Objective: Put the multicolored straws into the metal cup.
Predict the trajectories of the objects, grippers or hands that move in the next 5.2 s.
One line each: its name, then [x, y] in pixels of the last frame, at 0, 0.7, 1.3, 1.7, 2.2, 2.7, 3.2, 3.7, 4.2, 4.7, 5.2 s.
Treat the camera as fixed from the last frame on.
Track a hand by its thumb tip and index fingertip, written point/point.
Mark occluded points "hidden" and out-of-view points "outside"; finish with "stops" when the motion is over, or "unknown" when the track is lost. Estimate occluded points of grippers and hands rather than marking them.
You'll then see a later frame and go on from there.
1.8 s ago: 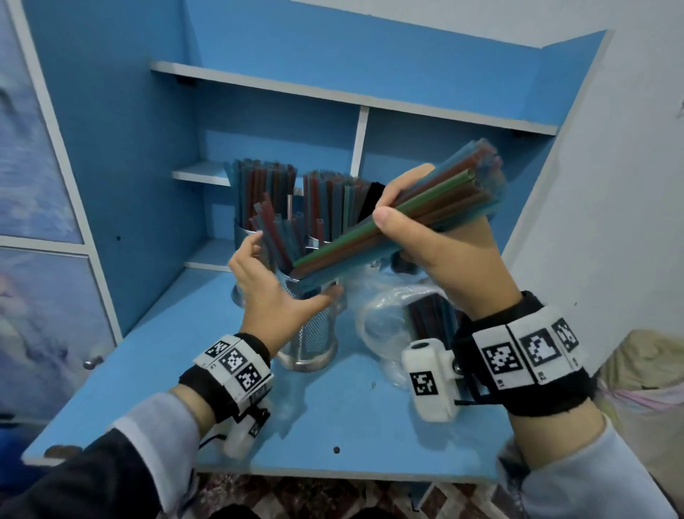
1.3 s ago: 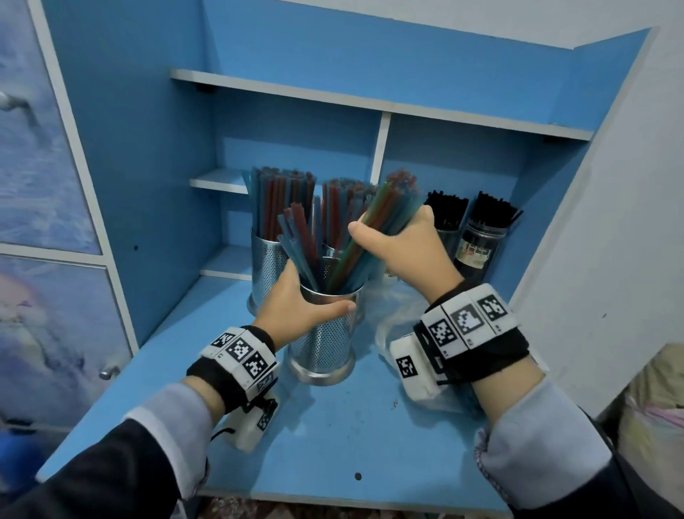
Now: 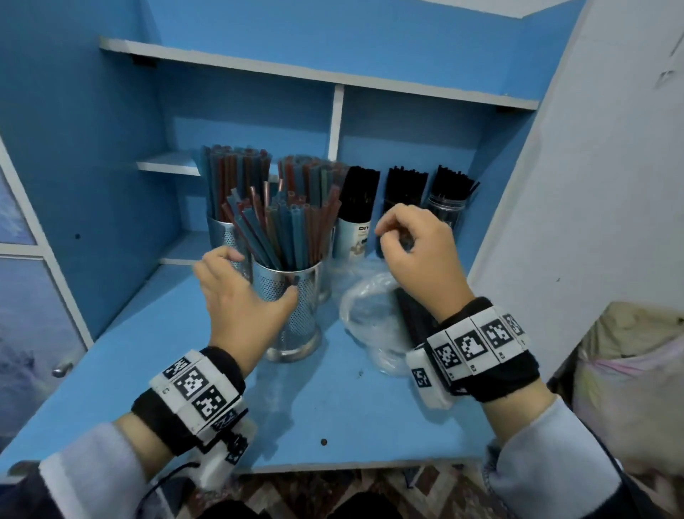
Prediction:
clear plastic bag: [379, 316] [407, 319] [409, 317] [406, 317] [409, 316] [403, 332] stops
bunch of blue and red straws: hidden [432, 314] [429, 314] [424, 314] [432, 304] [461, 283] [369, 304] [344, 278] [362, 172] [303, 226] [282, 237]
left hand: [292, 288]/[244, 261] [369, 298]/[392, 291] [377, 289]/[395, 285] [375, 290]/[387, 287] [397, 301]/[398, 271] [467, 297]/[466, 275] [406, 317]/[392, 301] [359, 318]/[348, 316] [318, 275]/[231, 217] [314, 277]/[281, 234] [315, 274]/[282, 236]
right hand: [389, 233]/[378, 237] [429, 320]/[422, 302] [419, 314]/[415, 308] [424, 327]/[419, 322] [450, 319]/[440, 314] [454, 295]/[446, 255] [389, 231]/[366, 214] [307, 292]/[325, 254] [335, 161]/[345, 162] [274, 205]/[307, 198] [264, 210]/[259, 181]

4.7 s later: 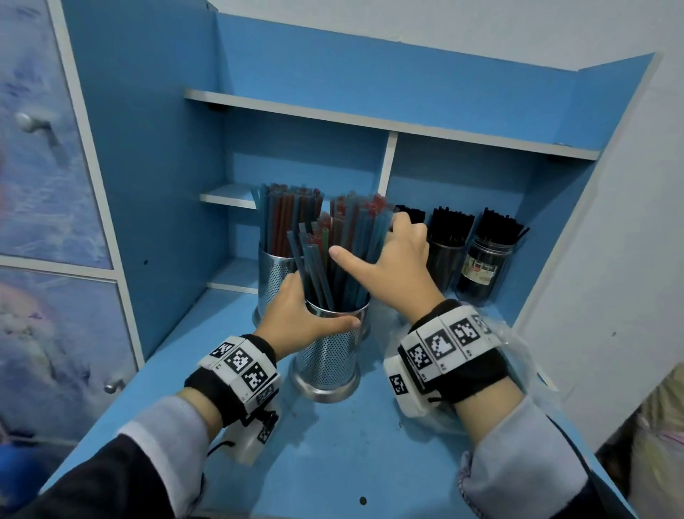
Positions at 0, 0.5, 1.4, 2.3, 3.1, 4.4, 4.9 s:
clear plastic bag: [470, 369] [470, 369] [491, 388] [492, 392] [450, 388] stops
bunch of blue and red straws: [355, 268] [336, 280] hidden hidden hidden hidden hidden
bunch of blue and red straws: hidden hidden [461, 363] [471, 361] [502, 325] [427, 233] [370, 246]
left hand: [362, 320]/[329, 272] [364, 317]/[331, 274] [428, 343]/[440, 336] [429, 341]/[435, 323] [521, 352]/[516, 353] [363, 324]/[293, 242] [357, 331]/[330, 275]
right hand: [330, 247]/[359, 240] [323, 253]/[319, 224] [458, 383]/[463, 354] [483, 379]/[472, 367] [558, 278]/[551, 227] [410, 218]/[417, 225] [345, 228]/[359, 224]

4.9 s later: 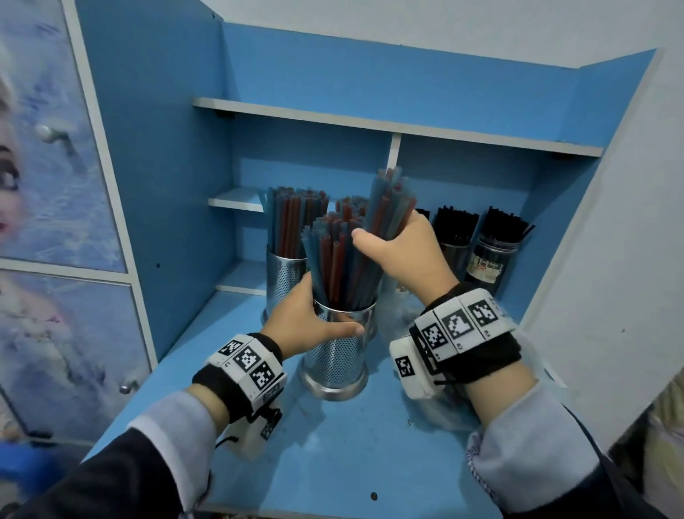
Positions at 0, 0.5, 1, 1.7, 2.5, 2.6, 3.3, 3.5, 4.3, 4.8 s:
perforated metal cup: [339, 350] [338, 351] [340, 347] [334, 335] [334, 335] [334, 335] [334, 335] [334, 335] [334, 335] [338, 350]
clear plastic bag: [460, 385] [460, 385] [460, 385] [495, 379] [478, 374] [477, 374] [461, 375] stops
bunch of blue and red straws: [376, 246] [357, 279] hidden hidden hidden hidden hidden hidden hidden hidden
bunch of blue and red straws: hidden hidden hidden [479, 366] [483, 364] [489, 367] [535, 365] [520, 324] [411, 322] [442, 222]
left hand: [365, 329]/[337, 275] [368, 329]/[341, 278] [356, 334]/[305, 278] [424, 348]/[450, 335] [422, 346]/[448, 335] [427, 348]/[448, 333] [519, 376]/[526, 349] [523, 337]/[512, 341] [421, 353]/[419, 357] [377, 312]/[301, 244]
right hand: [352, 229]/[365, 225] [334, 222]/[332, 178] [397, 243]/[391, 238] [474, 388]/[480, 354] [489, 385]/[479, 369] [489, 381]/[481, 365] [558, 389]/[515, 356] [572, 286]/[552, 243] [385, 326]/[401, 288] [415, 199]/[427, 205]

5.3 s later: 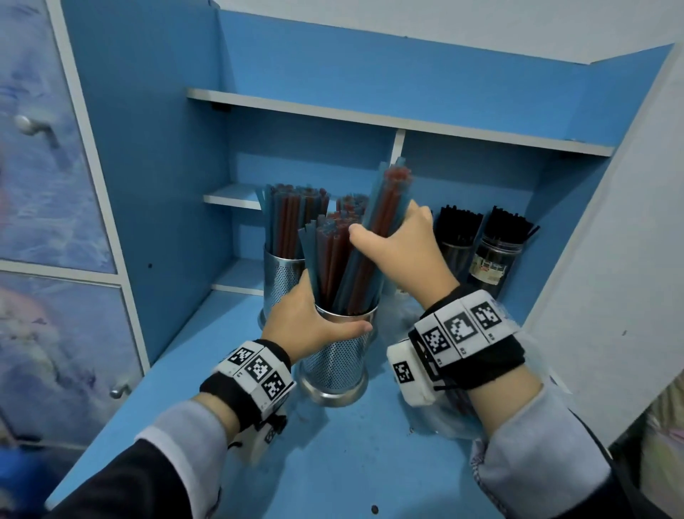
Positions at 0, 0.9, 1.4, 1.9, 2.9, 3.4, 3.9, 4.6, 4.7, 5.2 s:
clear plastic bag: [460, 391] [460, 391] [456, 369] [481, 372] [527, 415] [453, 383] stops
bunch of blue and red straws: [374, 241] [356, 281] hidden hidden hidden hidden hidden hidden hidden hidden
bunch of blue and red straws: hidden hidden [474, 385] [467, 372] [531, 379] [556, 326] [400, 368] [411, 296] [433, 270] [406, 225]
left hand: [373, 328]/[336, 272] [370, 323]/[302, 259] [418, 331]/[404, 310] [416, 348]/[444, 345] [509, 409]/[522, 343] [533, 347]/[513, 347] [420, 378]/[410, 372] [406, 346]/[377, 302] [387, 329]/[326, 271] [368, 331]/[334, 279]
right hand: [351, 224]/[371, 220] [338, 229]/[341, 196] [485, 349]/[499, 363] [462, 405]/[459, 361] [548, 418]/[507, 377] [594, 274]/[598, 242] [404, 303]/[393, 293] [382, 285]/[393, 297] [403, 238]/[416, 253] [381, 199]/[394, 217]

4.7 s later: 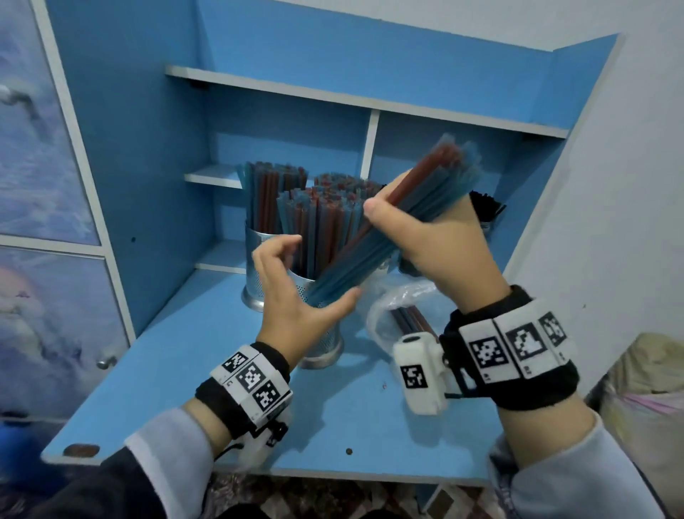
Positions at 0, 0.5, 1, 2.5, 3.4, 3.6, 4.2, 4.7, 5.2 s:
clear plastic bag: [404, 319] [404, 319] [404, 319] [404, 319] [466, 342] [465, 340] [475, 355] [423, 321] [423, 321]
bunch of blue and red straws: [390, 225] [370, 188] [334, 211] [330, 250] hidden hidden hidden hidden hidden
bunch of blue and red straws: [411, 321] [411, 321] hidden hidden [416, 334] [411, 334] [440, 321] [488, 293] [398, 329]
left hand: [358, 289]/[302, 238] [343, 296]/[312, 251] [343, 296]/[312, 245] [341, 295]/[298, 246] [387, 312]/[408, 303] [384, 312]/[405, 303] [399, 311]/[419, 284] [478, 312]/[466, 326] [426, 356]/[408, 366]
right hand: [367, 200]/[377, 212] [348, 167]/[360, 184] [309, 193]/[329, 202] [309, 229]/[319, 179] [401, 360]/[405, 329] [399, 367]/[396, 341] [463, 339]/[450, 331] [504, 284]/[503, 254] [398, 275]/[403, 242]

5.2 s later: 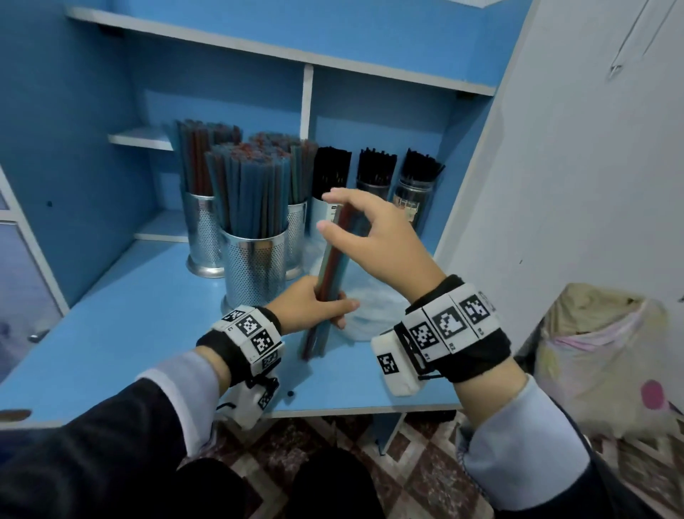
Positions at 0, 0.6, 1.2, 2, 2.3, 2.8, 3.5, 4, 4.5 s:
perforated metal cup: [255, 271] [255, 271] [253, 279] [253, 280] [252, 280] [253, 280] [251, 282] [162, 281] [142, 236]
bunch of blue and red straws: [329, 278] [307, 188] [278, 139] [256, 155] [250, 152] [247, 191] hidden hidden hidden
left hand: [359, 303]/[344, 313] [299, 244]/[254, 200] [279, 250]/[244, 208] [281, 250]/[245, 210] [280, 250]/[244, 210] [280, 251]/[245, 208] [280, 251]/[248, 209] [182, 250]/[138, 218] [154, 203]/[96, 181]
right hand: [320, 223]/[326, 192] [282, 174]/[289, 183] [251, 111]/[267, 133] [225, 129]/[250, 116] [228, 98]/[236, 31] [237, 151]/[233, 121] [225, 185]/[223, 143] [218, 177]/[236, 167] [190, 199]/[246, 189]

